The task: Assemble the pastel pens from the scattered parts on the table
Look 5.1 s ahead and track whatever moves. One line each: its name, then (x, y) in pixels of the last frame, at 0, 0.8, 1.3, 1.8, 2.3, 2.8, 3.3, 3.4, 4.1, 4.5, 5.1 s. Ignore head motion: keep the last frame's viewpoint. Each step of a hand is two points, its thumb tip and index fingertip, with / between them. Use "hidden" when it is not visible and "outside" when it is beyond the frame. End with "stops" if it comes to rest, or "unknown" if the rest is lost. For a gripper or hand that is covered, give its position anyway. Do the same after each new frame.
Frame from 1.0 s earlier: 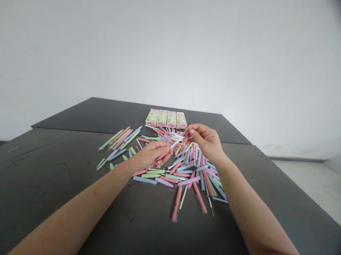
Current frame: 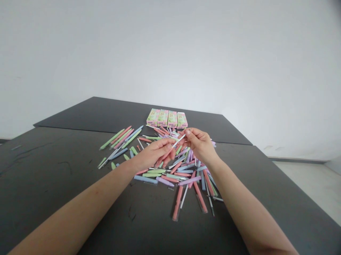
white ink refill: (179, 140) (175, 136) (174, 135) (174, 135) (176, 136) (178, 140) (177, 142) (177, 142) (176, 143) (177, 143) (179, 141)
pink pen rear barrel: (176, 167) (176, 167) (176, 167) (175, 168) (198, 129) (202, 123) (192, 130) (189, 133) (185, 139) (188, 135) (208, 122)
left hand: (174, 146)/(178, 149) (171, 144)/(169, 151) (170, 141)/(167, 150) (169, 141)/(167, 150) (170, 143)/(167, 152) (173, 147)/(172, 153) (173, 147)/(173, 152) (173, 146)/(174, 152) (174, 146)/(176, 150) (176, 147)/(175, 152) (175, 148)/(175, 153)
right hand: (186, 132)/(180, 135) (190, 129)/(183, 131) (181, 162)/(175, 165) (177, 170)/(174, 170) (196, 128)/(196, 130) (206, 123)/(205, 118) (195, 131)/(193, 126) (191, 133)/(190, 129) (184, 142)/(184, 138) (186, 138)/(186, 134) (212, 119)/(207, 121)

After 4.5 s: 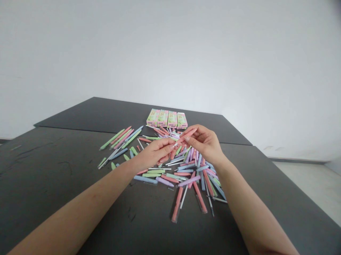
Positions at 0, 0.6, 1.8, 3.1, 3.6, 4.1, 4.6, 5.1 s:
pink pen front barrel: (166, 152) (166, 152) (167, 153) (161, 139) (163, 139) (167, 139) (174, 139) (179, 137)
white ink refill: (177, 143) (179, 141) (181, 140) (173, 175) (174, 169) hidden hidden hidden
pink pen rear barrel: (188, 135) (207, 123) hidden (173, 150) (176, 147) (183, 142) (191, 137) (196, 133)
left hand: (175, 147)/(175, 152) (175, 148)/(175, 153) (175, 148)/(180, 151) (162, 127)/(164, 124) (160, 128)/(162, 126) (164, 138)/(164, 138) (168, 142)/(171, 141) (170, 144)/(174, 142)
right hand: (186, 138)/(186, 135) (212, 120)/(207, 121) unknown

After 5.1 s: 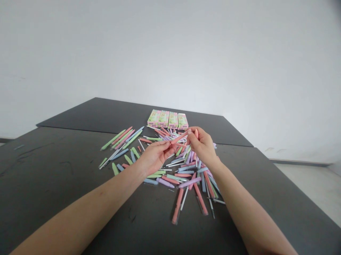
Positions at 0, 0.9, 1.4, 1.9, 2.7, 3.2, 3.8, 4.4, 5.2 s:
pink pen front barrel: (180, 137) (181, 137) (181, 138) (180, 144) (178, 154) (177, 153) (178, 156) (176, 156) (183, 135)
white ink refill: hidden hidden hidden hidden hidden (183, 158) (183, 160) (181, 162) (185, 143)
pink pen rear barrel: (197, 134) (199, 133) (199, 133) (194, 136) (188, 141) (187, 141) (188, 141) (187, 141) (200, 132)
left hand: (171, 144)/(174, 142) (171, 145)/(174, 144) (172, 146)/(175, 145) (174, 143)/(174, 143) (177, 145)/(175, 152) (175, 143)/(181, 140) (175, 145)/(178, 143) (173, 143)/(175, 143) (171, 139)/(171, 140)

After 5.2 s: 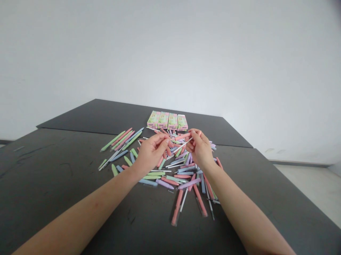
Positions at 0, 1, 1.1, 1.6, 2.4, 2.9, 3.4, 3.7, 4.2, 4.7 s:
pink pen front barrel: (183, 137) (183, 135) (183, 135) (181, 136) (176, 137) stops
white ink refill: (184, 145) (184, 144) (184, 144) (182, 146) (178, 149) stops
pink pen rear barrel: (199, 134) (200, 134) (200, 134) (198, 134) (193, 136) stops
right hand: (191, 131)/(192, 133) (192, 130)/(192, 133) (191, 131)/(191, 134) (190, 131)/(190, 134) (185, 134)/(186, 136) stops

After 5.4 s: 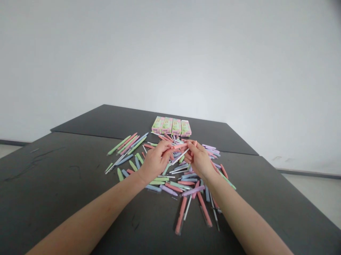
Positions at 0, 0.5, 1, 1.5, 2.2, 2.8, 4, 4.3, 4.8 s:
pink pen front barrel: (180, 146) (178, 147) (178, 146) (178, 145) (169, 142) (167, 144) (174, 156) (174, 156) (172, 154)
white ink refill: (180, 157) (179, 157) (179, 158) (179, 159) (176, 165) (187, 160) (190, 144) (185, 146) (183, 145)
pink pen rear barrel: (195, 144) (193, 144) (193, 145) (193, 145) (187, 149) (194, 143) (194, 138) (192, 137) (195, 135)
left hand: (172, 151)/(173, 149) (172, 151)/(172, 150) (173, 151)/(171, 149) (173, 150)/(172, 150) (172, 145)/(174, 145) (170, 142)/(171, 146) (181, 158)/(180, 164) (181, 156)/(180, 163) (179, 154)/(177, 160)
right hand: (187, 142)/(188, 144) (185, 143)/(187, 145) (185, 143)/(187, 145) (184, 143)/(186, 145) (180, 148)/(179, 150) (187, 145)/(186, 143) (200, 135)/(199, 137) (192, 139)/(190, 142) (196, 138)/(192, 138)

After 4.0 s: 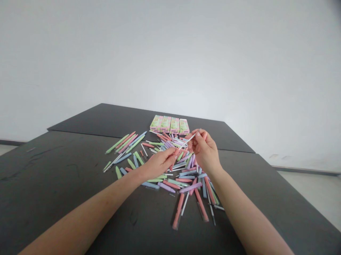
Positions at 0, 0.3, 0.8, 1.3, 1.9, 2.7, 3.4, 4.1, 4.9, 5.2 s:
white ink refill: (186, 142) (182, 144) (180, 143) (180, 144) (180, 144) hidden hidden hidden hidden hidden
pink pen rear barrel: (190, 136) (188, 136) (191, 133) (202, 134) (199, 134) (188, 142) (189, 145) stops
left hand: (178, 156)/(177, 162) (178, 154)/(176, 160) (176, 152)/(174, 158) (173, 151)/(172, 157) (172, 151)/(172, 157) (173, 152)/(178, 150) stops
right hand: (196, 133)/(195, 135) (189, 137)/(187, 140) (192, 136)/(189, 136) (206, 130)/(201, 133) (205, 132)/(200, 133) (190, 140)/(185, 141) (184, 147)/(185, 147) stops

